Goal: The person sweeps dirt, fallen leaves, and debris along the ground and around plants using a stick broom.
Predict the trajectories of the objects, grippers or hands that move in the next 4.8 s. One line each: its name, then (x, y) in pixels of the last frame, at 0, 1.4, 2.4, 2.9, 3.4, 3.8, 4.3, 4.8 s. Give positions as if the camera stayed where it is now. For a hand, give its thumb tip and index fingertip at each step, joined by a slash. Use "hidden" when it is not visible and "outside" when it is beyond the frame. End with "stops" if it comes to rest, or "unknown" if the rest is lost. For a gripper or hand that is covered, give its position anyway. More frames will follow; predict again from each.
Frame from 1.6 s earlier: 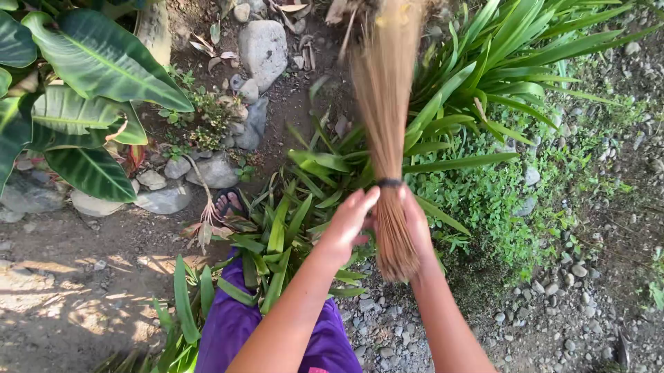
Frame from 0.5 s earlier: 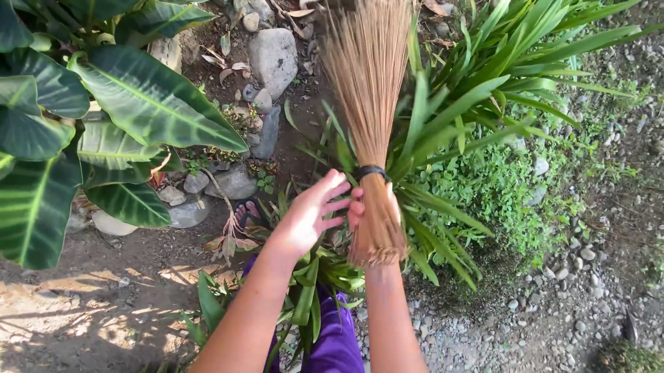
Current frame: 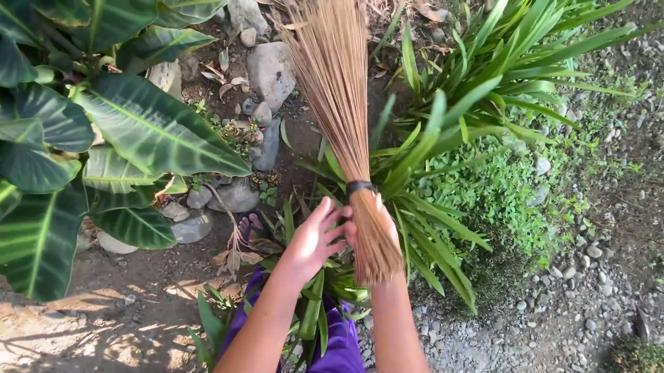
stick broom with black band: (351, 150) (322, 156) (309, 149) (334, 143) (425, 95) outside (461, 46) outside
left hand: (323, 200)/(336, 204) (310, 198)/(316, 181) (293, 169)/(299, 161) (298, 167)/(328, 177) (422, 98)/(428, 111) outside (454, 59)/(462, 71) (456, 29)/(463, 45)
right hand: (384, 197)/(361, 198) (328, 200)/(308, 195) (324, 168)/(306, 165) (345, 155)/(326, 164) (431, 102)/(415, 105) outside (466, 59)/(445, 69) (482, 13)/(472, 5)

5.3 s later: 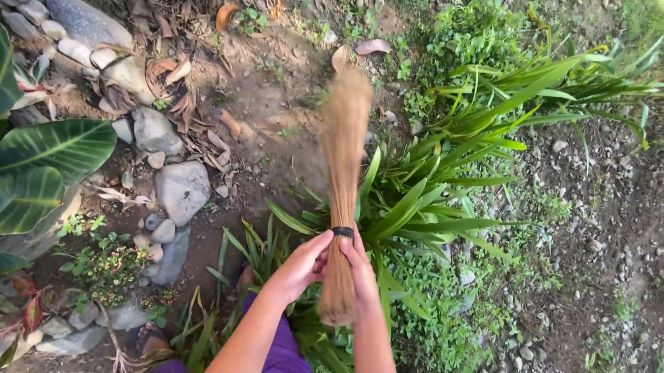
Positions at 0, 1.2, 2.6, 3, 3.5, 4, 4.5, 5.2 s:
stick broom with black band: (343, 202) (278, 50) (427, 80) (354, 18) outside outside (331, 1) (253, 236)
left hand: (327, 235)/(340, 242) (312, 130)/(319, 144) (441, 107)/(438, 126) (351, 31)/(355, 42) outside/(409, 1) outside outside/(325, 11) (237, 225)/(250, 234)
right hand: (341, 242)/(344, 223) (326, 113)/(323, 96) (455, 102)/(440, 101) (363, 18)/(360, 28) outside outside outside (265, 223)/(292, 237)

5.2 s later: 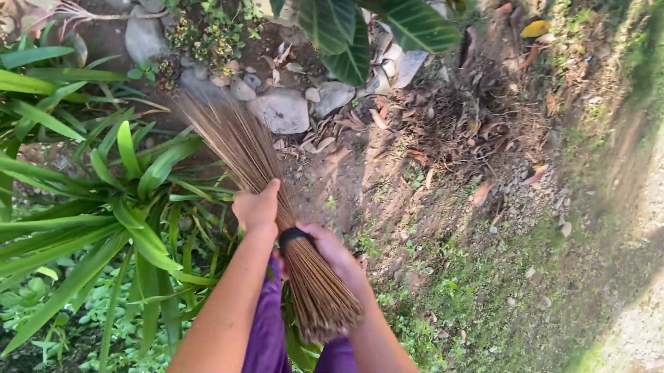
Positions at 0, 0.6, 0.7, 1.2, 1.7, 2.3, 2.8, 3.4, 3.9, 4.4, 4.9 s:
stick broom with black band: (272, 202) (435, 185) (384, 208) (366, 193) (322, 209) (324, 239) (293, 251) (384, 234) (414, 215) (396, 196) (344, 173)
left hand: (277, 183)/(262, 190) (349, 212)/(354, 217) (346, 206)/(350, 212) (367, 203)/(371, 211) (347, 237)/(328, 219) (338, 274)/(317, 244) (301, 278)/(286, 247) (409, 265)/(383, 241) (433, 248)/(412, 221) (394, 228)/(388, 215) (345, 184)/(345, 189)
right hand: (299, 222)/(281, 245) (413, 205)/(405, 203) (387, 238)/(368, 240) (374, 202)/(363, 206) (347, 234)/(329, 237) (334, 261)/(325, 253) (301, 271)/(299, 251) (396, 260)/(391, 243) (418, 240)/(418, 221) (394, 223)/(406, 207) (350, 201)/(353, 186)

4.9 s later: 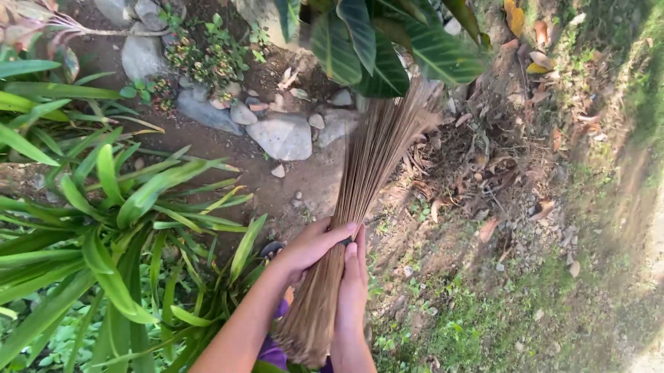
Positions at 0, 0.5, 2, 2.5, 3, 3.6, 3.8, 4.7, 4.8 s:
stick broom with black band: (351, 212) (316, 196) (420, 191) (432, 175) (453, 172) (324, 121) (345, 109) (375, 114) (391, 93)
left hand: (351, 226)/(351, 230) (316, 218)/(315, 205) (407, 215)/(404, 195) (420, 195)/(414, 183) (442, 198)/(431, 181) (339, 107)/(325, 106) (351, 104)/(357, 106) (389, 86)/(378, 94) (405, 77)/(397, 80)
right hand: (356, 246)/(360, 227) (323, 222)/(328, 204) (413, 227)/(418, 212) (428, 207)/(431, 193) (450, 209)/(450, 192) (340, 129)/(327, 125) (361, 123)/(367, 112) (392, 111)/(376, 109) (412, 98)/(405, 82)

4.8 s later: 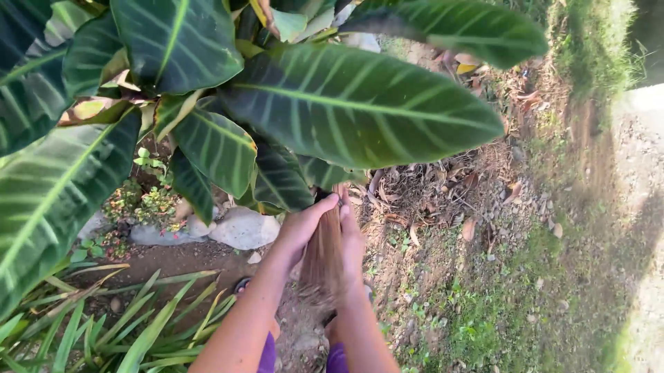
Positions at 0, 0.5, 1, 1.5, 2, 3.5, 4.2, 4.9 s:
stick broom with black band: (327, 207) (330, 199) (377, 201) (355, 163) (387, 136) (383, 127) (387, 123) (481, 45)
left hand: (334, 198)/(329, 188) (337, 188)/(333, 176) (374, 221)/(364, 192) (357, 164)/(335, 162) (387, 150)/(383, 152) (384, 141)/(363, 123) (390, 135)/(365, 121) (445, 95)/(431, 94)
right hand: (348, 207)/(338, 186) (348, 197)/(337, 182) (384, 231)/(387, 209) (364, 162)/(354, 149) (405, 147)/(396, 131) (401, 136)/(398, 116) (401, 132)/(390, 112) (488, 61)/(468, 78)

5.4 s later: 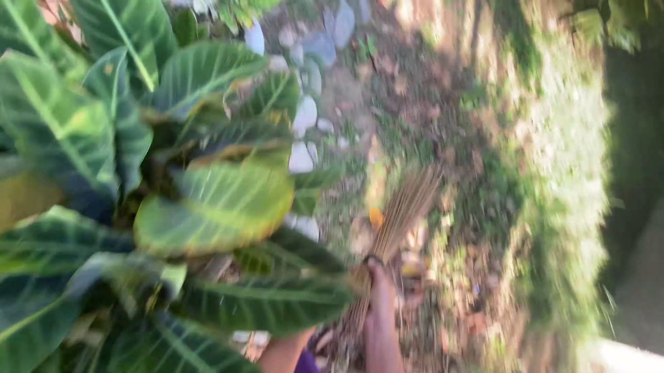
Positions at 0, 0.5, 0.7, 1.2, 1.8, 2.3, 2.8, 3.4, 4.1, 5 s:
stick broom with black band: (384, 247) (358, 214) (324, 209) (221, 271) (195, 262) (287, 262) (365, 230) (369, 200) (350, 201) outside
left hand: (330, 304)/(328, 282) (234, 173)/(241, 146) (154, 178)/(139, 152) (142, 263)/(103, 227) (165, 287)/(108, 245) (181, 284)/(128, 240) (238, 219)/(254, 194) (335, 227)/(329, 222) (338, 236)/(348, 236) outside
right hand: (376, 261)/(371, 259) (354, 245)/(352, 244) (331, 246)/(325, 242) (240, 290)/(239, 305) (215, 269)/(215, 294) (319, 280)/(300, 293) (360, 268)/(364, 261) (360, 233)/(365, 229) (358, 223)/(350, 223) outside

